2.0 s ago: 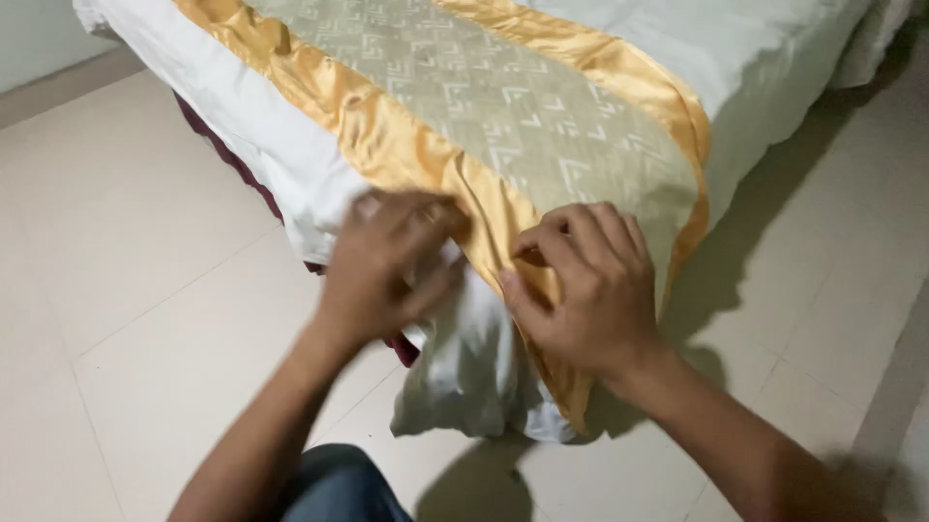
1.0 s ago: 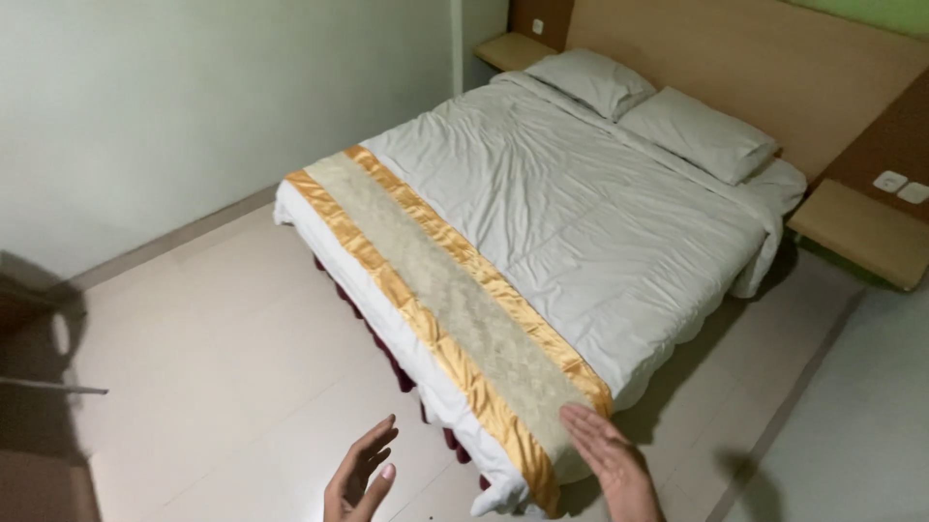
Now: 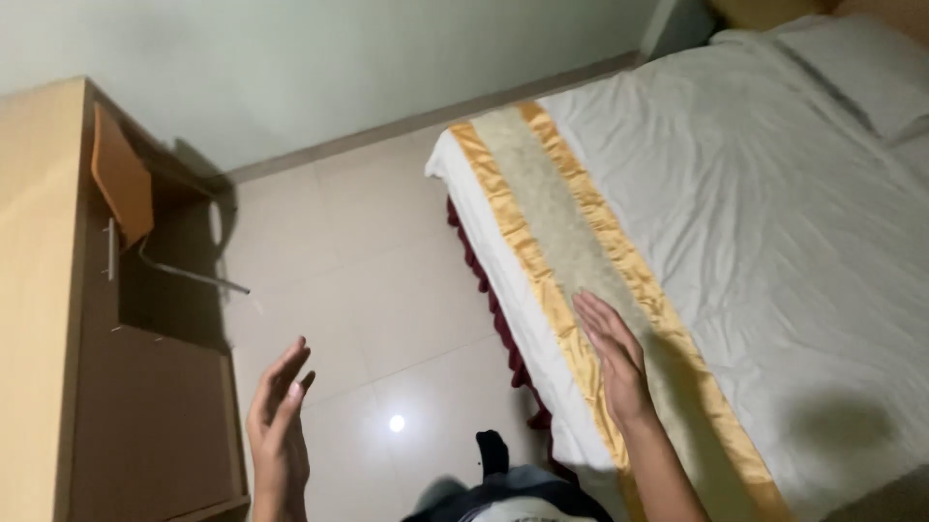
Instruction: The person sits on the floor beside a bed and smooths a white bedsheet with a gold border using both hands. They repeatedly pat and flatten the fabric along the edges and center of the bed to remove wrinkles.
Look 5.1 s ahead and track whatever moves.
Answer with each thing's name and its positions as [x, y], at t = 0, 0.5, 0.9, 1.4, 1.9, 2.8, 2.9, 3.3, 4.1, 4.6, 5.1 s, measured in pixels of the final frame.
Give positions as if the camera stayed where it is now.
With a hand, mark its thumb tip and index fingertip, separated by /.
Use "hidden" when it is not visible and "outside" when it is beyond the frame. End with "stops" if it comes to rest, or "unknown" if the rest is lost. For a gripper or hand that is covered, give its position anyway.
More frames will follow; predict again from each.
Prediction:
left hand: [299, 387]/[298, 352] [189, 219]/[205, 212] [164, 135]/[182, 126] [185, 34]/[198, 32] [210, 2]/[222, 2] outside outside outside outside [485, 15]/[501, 12] [485, 124]/[498, 127]
right hand: [597, 332]/[584, 296] [438, 192]/[438, 174] [384, 131]/[389, 120] [356, 31]/[362, 28] [358, 12]/[370, 16] outside outside outside outside [481, 19]/[491, 30] [486, 116]/[500, 122]

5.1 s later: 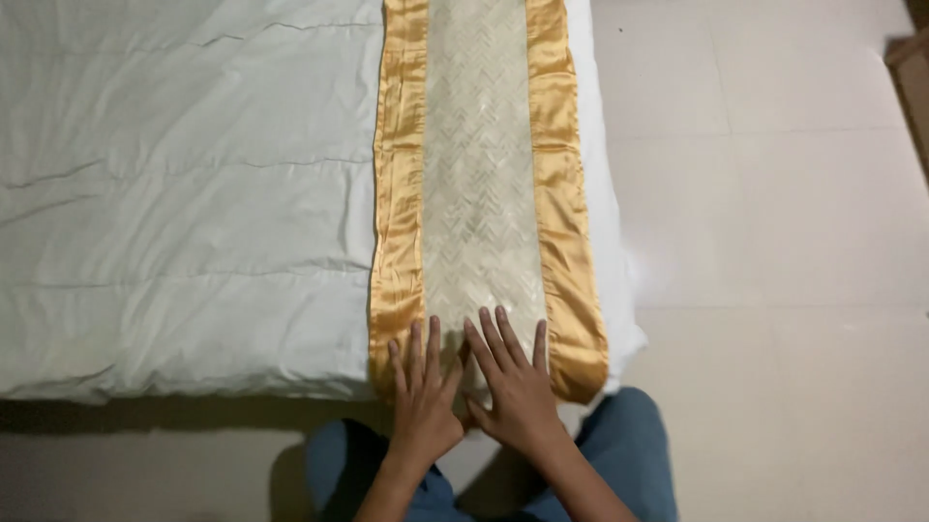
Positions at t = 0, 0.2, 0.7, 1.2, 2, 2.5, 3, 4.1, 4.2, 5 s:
left hand: [468, 390]/[463, 331] [457, 403]/[454, 344] [452, 394]/[454, 367] [454, 398]/[455, 379] [448, 394]/[449, 375] [461, 411]/[440, 369] [459, 414]/[437, 375] [460, 412]/[440, 376] [457, 408]/[440, 374] [459, 422]/[440, 387]
right hand: [466, 394]/[469, 319] [445, 408]/[448, 336] [453, 400]/[458, 359] [451, 409]/[466, 374] [445, 412]/[464, 374] [442, 408]/[461, 369] [441, 408]/[461, 370] stops

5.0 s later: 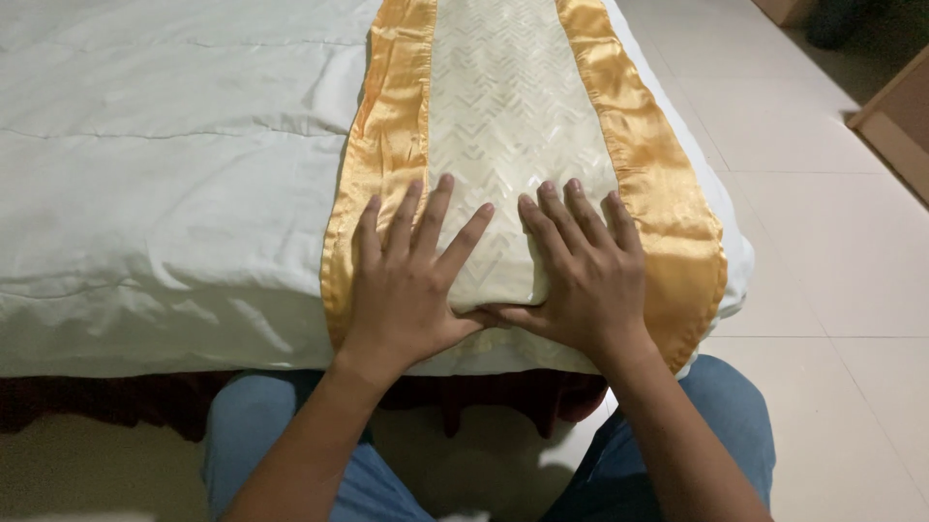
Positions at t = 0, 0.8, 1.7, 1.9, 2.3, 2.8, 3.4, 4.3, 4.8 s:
cream bed runner with gold satin borders: [514, 160] [514, 160] [514, 160] [514, 160] [514, 160] [521, 176] [520, 177] [525, 182] [528, 186]
left hand: [509, 321]/[490, 203] [488, 323]/[486, 202] [495, 267]/[470, 202] [494, 269]/[468, 206] [505, 268]/[474, 200] [512, 274]/[484, 204] [508, 273]/[483, 215] [498, 266]/[467, 203] [483, 257]/[460, 201]
right hand: [480, 309]/[527, 197] [488, 308]/[533, 198] [508, 261]/[552, 197] [509, 261]/[554, 206] [511, 262]/[563, 184] [514, 259]/[557, 199] [515, 259]/[559, 212] [509, 265]/[556, 186] [508, 262]/[559, 190]

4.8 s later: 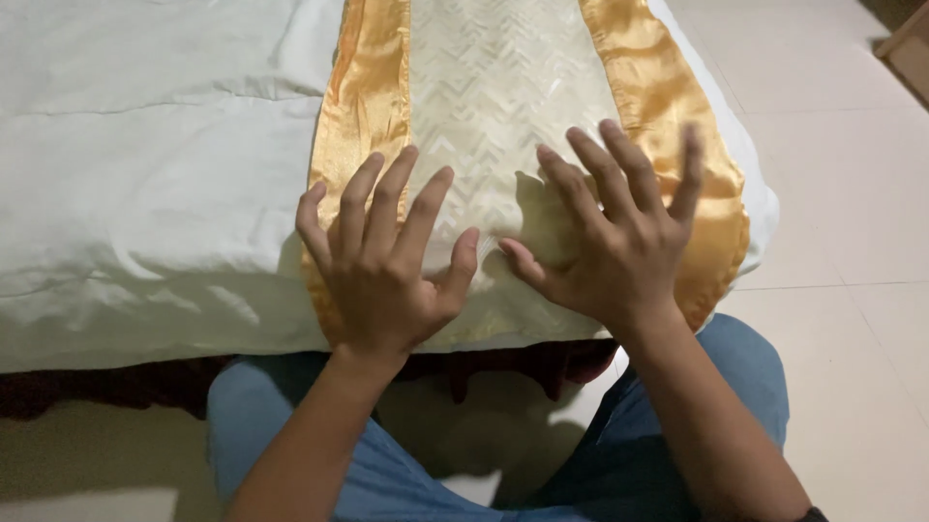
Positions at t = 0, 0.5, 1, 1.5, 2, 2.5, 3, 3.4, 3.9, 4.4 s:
cream bed runner with gold satin borders: [515, 152] [522, 151] [518, 148] [508, 150] [507, 147] [502, 151] [514, 162] [515, 162] [530, 167] [522, 159]
left hand: [471, 231]/[444, 172] [484, 232]/[428, 165] [481, 234]/[419, 201] [481, 234]/[448, 165] [487, 238]/[432, 162] [502, 296]/[459, 184] [494, 322]/[527, 237] [504, 325]/[527, 256] [525, 325]/[558, 278] [519, 362]/[553, 287]
right hand: [497, 236]/[548, 155] [544, 198]/[570, 173] [562, 192]/[587, 222] [536, 201]/[568, 148] [530, 212]/[573, 147] [549, 227]/[586, 168] [491, 330]/[488, 208] [502, 315]/[509, 238] [511, 339]/[503, 247] [528, 342]/[511, 254]

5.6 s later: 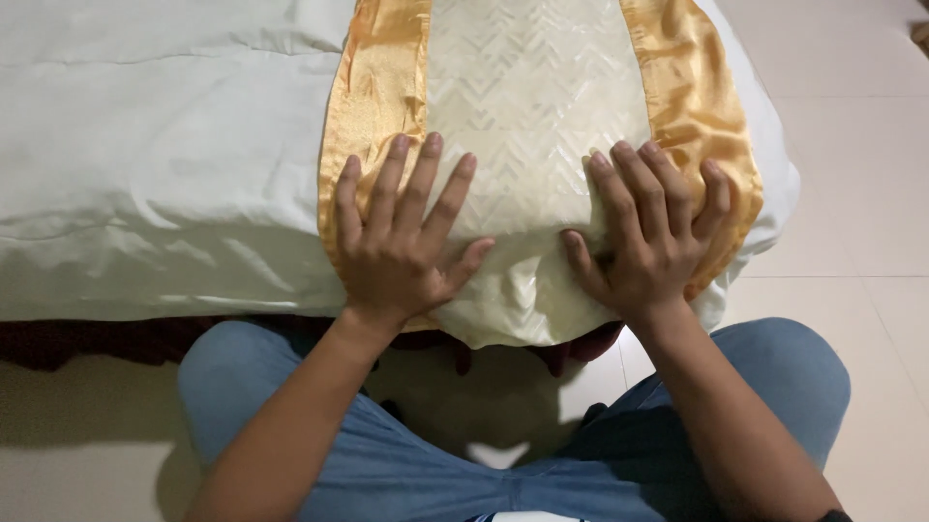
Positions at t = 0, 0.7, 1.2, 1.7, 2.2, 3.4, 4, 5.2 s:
left hand: [495, 234]/[472, 160] [466, 237]/[453, 173] [396, 173]/[386, 178] [448, 208]/[437, 168] [485, 214]/[467, 157] [476, 202]/[471, 150] [475, 205]/[470, 155] unknown
right hand: [567, 221]/[601, 158] [603, 231]/[611, 187] [661, 185]/[663, 179] [636, 210]/[650, 185] [595, 189]/[599, 165] [589, 190]/[589, 161] [598, 195]/[600, 170] [637, 157]/[649, 126]

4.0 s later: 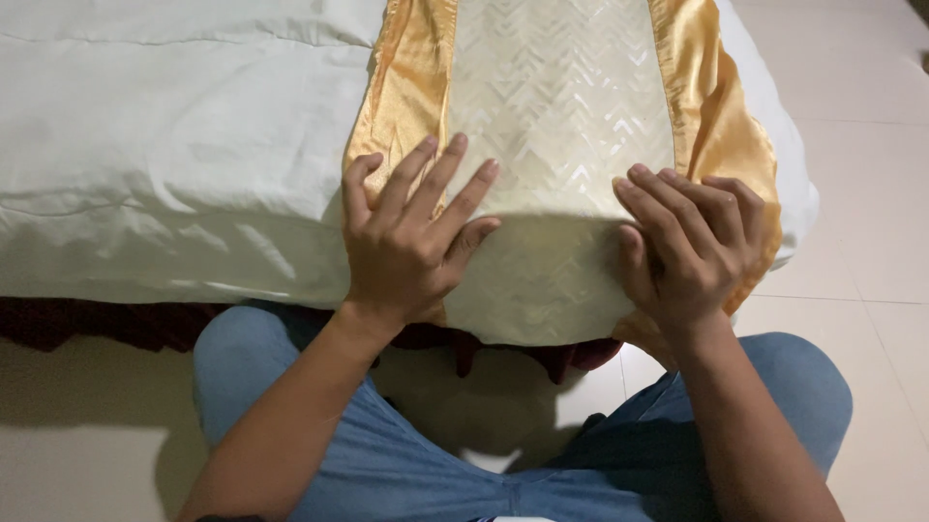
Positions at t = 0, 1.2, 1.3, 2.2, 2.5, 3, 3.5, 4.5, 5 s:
cream bed runner with gold satin borders: [560, 162] [555, 150] [552, 147] [533, 126] [543, 102] [543, 86] [550, 26] [524, 80] [528, 88]
right hand: [622, 211]/[624, 186] [662, 175]/[675, 144] [652, 170]/[664, 143] [469, 37]/outside [447, 49]/[493, 10] [445, 30]/[460, 8] outside outside outside

